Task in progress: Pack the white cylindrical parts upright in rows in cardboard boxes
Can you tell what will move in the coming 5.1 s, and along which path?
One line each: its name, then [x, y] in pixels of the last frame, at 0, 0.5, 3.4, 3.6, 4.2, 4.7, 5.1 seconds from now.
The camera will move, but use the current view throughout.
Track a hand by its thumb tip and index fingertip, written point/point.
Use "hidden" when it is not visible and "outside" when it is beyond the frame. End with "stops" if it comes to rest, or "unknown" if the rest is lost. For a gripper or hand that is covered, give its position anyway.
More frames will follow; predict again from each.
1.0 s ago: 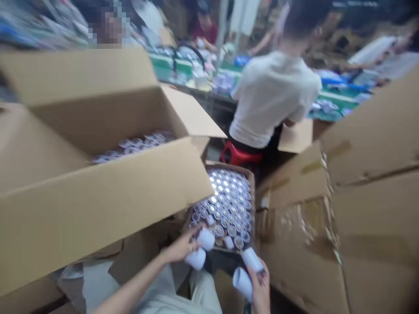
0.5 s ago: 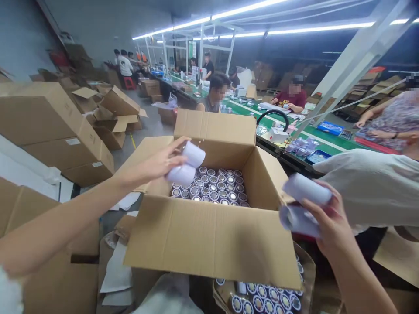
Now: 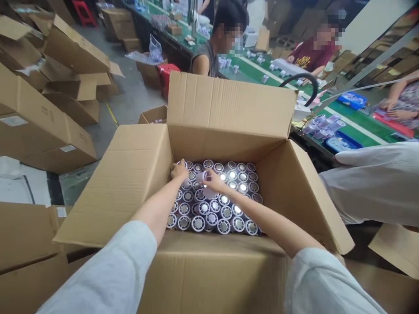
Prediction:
pair of white cylindrical parts: [184, 176] [194, 167] hidden hidden hidden hidden hidden
pair of white cylindrical parts: [248, 245] [189, 220] hidden hidden hidden hidden hidden
left hand: [187, 169]/[183, 160] [202, 167]/[200, 158] [200, 214]/[191, 203] [205, 166]/[197, 163] [208, 169]/[200, 156] [207, 173]/[195, 160] [207, 171]/[196, 160]

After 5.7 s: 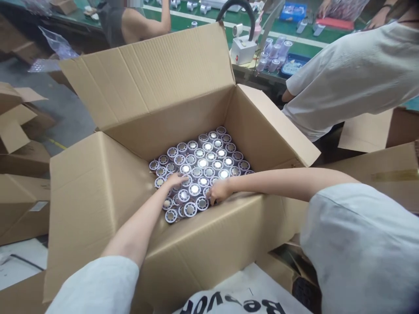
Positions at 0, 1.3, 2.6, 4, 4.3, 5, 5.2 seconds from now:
white cylindrical part: hidden hidden hidden [183, 191] [182, 187] [180, 176] [177, 174]
left hand: [190, 179]/[185, 178] [184, 205]/[186, 195] [179, 172]/[179, 165] [190, 170]/[183, 166] unknown
right hand: [218, 204]/[213, 209] [209, 192]/[205, 191] [200, 181]/[193, 177] [203, 171]/[195, 167] [201, 174]/[192, 170] [209, 185]/[197, 180] [204, 185]/[192, 181]

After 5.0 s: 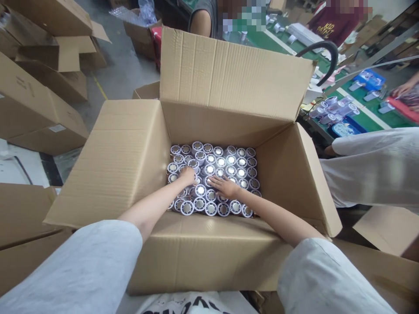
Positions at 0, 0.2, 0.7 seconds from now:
left hand: [196, 186]/[193, 174] [200, 181]/[196, 177] [194, 160]/[189, 163]
right hand: [216, 193]/[207, 182] [212, 191]/[204, 181] [202, 193]/[195, 183]

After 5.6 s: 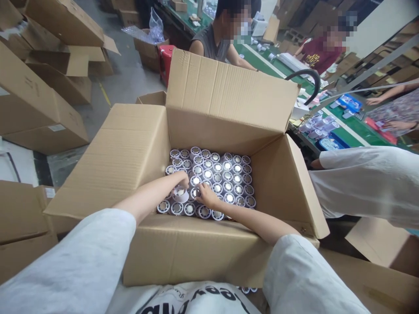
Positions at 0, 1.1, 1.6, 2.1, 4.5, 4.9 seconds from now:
white cylindrical part: [181, 194] [187, 201] [193, 209] [189, 207] hidden hidden
left hand: [190, 196]/[187, 192] [200, 210]/[196, 200] [188, 200]/[191, 194] [179, 182]/[184, 173] unknown
right hand: [196, 198]/[197, 187] [203, 204]/[200, 201] [193, 215]/[192, 203] [191, 219]/[184, 203] [237, 260]/[238, 255] [239, 275]/[238, 263]

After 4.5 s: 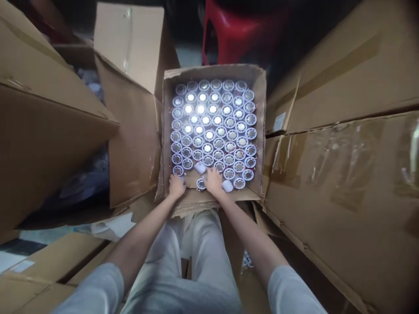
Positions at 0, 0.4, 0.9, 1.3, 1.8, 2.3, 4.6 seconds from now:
pair of white cylindrical parts: hidden [187, 185] [201, 187] [200, 184] [185, 183] [177, 191] [258, 216]
pair of white cylindrical parts: [213, 180] [215, 181] [216, 181] [221, 181] [219, 181] [213, 188] [252, 268]
right hand: [207, 178]/[208, 170] [219, 187]/[214, 177] [213, 182]/[207, 180] [223, 187]/[221, 179] [221, 188]/[224, 181] [206, 190]/[214, 179] [250, 271]/[252, 264]

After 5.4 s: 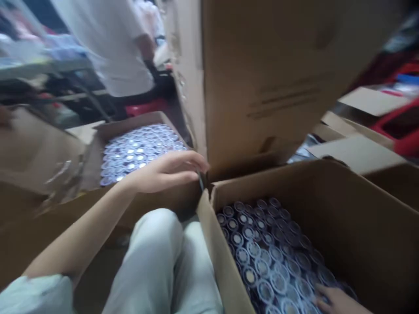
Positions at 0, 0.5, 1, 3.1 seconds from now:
left hand: [192, 175]/[193, 166] [137, 184]/[137, 180] [149, 187]/[148, 175] [142, 183]/[142, 178]

